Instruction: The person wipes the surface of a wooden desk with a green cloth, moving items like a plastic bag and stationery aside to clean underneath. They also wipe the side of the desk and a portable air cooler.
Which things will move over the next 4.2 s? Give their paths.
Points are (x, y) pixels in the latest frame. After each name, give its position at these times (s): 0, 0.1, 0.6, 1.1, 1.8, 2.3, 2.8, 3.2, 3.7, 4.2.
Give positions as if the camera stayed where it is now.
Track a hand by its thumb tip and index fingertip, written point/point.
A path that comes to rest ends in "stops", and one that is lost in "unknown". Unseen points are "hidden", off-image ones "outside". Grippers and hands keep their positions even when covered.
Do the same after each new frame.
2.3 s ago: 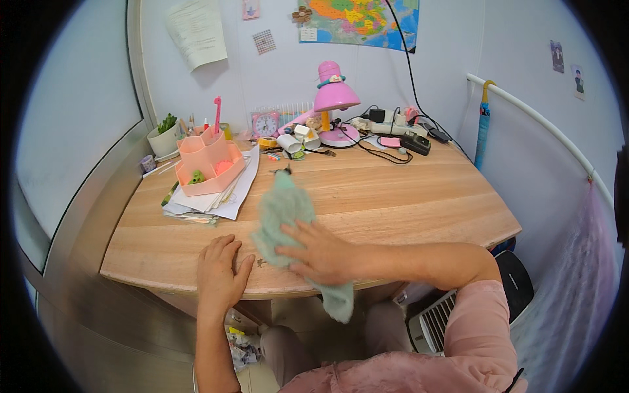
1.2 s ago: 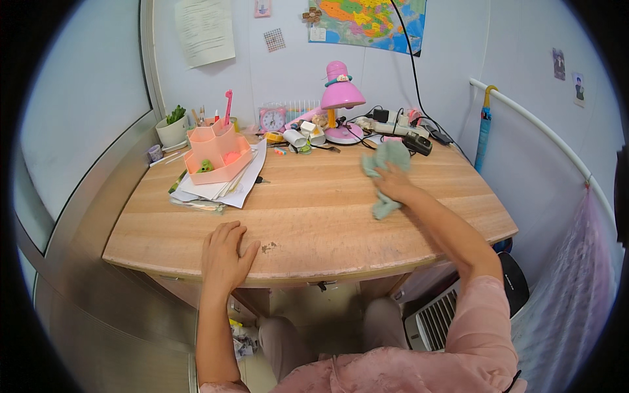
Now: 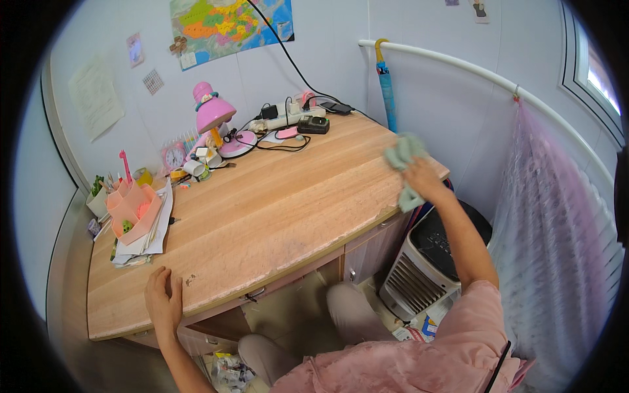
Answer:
green cloth: (407, 167) (419, 161) (196, 265) (261, 199) (207, 205) (308, 167) (273, 199) (251, 202) (269, 193) (302, 191)
peach hexagonal pen organizer: (133, 210) (133, 210) (133, 210) (133, 210) (133, 210) (133, 210) (133, 210) (133, 210) (145, 211) (152, 205)
stack of papers: (143, 239) (143, 239) (143, 239) (143, 239) (143, 239) (143, 239) (143, 239) (160, 252) (164, 237) (156, 228)
left hand: (175, 282)/(166, 274) (176, 280)/(168, 273) (172, 280)/(167, 273) (177, 279)/(170, 271) (180, 303)/(171, 287) (197, 305)/(183, 286) (142, 295)/(132, 286) (132, 257)/(136, 259) (153, 271)/(148, 259) (143, 263)/(147, 265)
right hand: (398, 179)/(399, 171) (408, 166)/(410, 160) (220, 292)/(207, 277) (260, 221)/(254, 214) (246, 228)/(227, 221) (315, 192)/(311, 184) (289, 228)/(284, 218) (269, 234)/(260, 222) (284, 229)/(273, 218) (303, 225)/(301, 211)

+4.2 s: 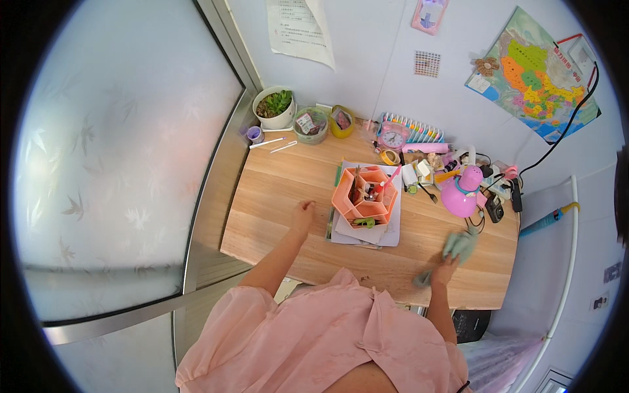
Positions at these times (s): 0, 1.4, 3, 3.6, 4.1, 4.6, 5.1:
green cloth: (454, 250) (410, 218) (378, 163) stops
clear round plastic container: (311, 125) (313, 146) (285, 138) (277, 112) stops
yellow tape roll: (341, 122) (341, 122) (341, 122) (304, 116) (300, 114) (298, 101) (298, 101)
pink alarm clock: (392, 137) (392, 137) (392, 137) (391, 138) (374, 130) (329, 149) (299, 171)
small colorful clips: hidden hidden (330, 125) (330, 125) (331, 131) (333, 136) (337, 147)
left hand: (313, 204)/(312, 202) (300, 160)/(302, 160) (282, 162)/(274, 164) (319, 147)/(320, 131) (327, 138)/(330, 125) (321, 152)/(334, 143) (326, 157)/(339, 143)
right hand: (436, 261)/(442, 250) (419, 219)/(421, 209) (360, 129)/(362, 126) (403, 142)/(404, 132) (380, 139)/(390, 129) (335, 149)/(336, 145) (303, 176)/(307, 174)

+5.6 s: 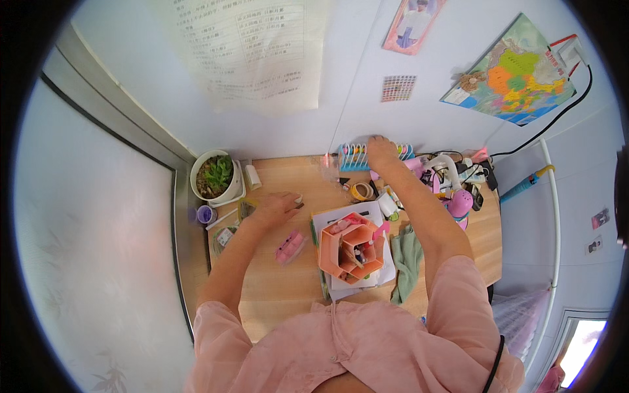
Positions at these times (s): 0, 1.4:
blue abacus with colorful beads: (375, 155) (327, 191)
right hand: (371, 156)/(371, 147) (312, 183)/(305, 177)

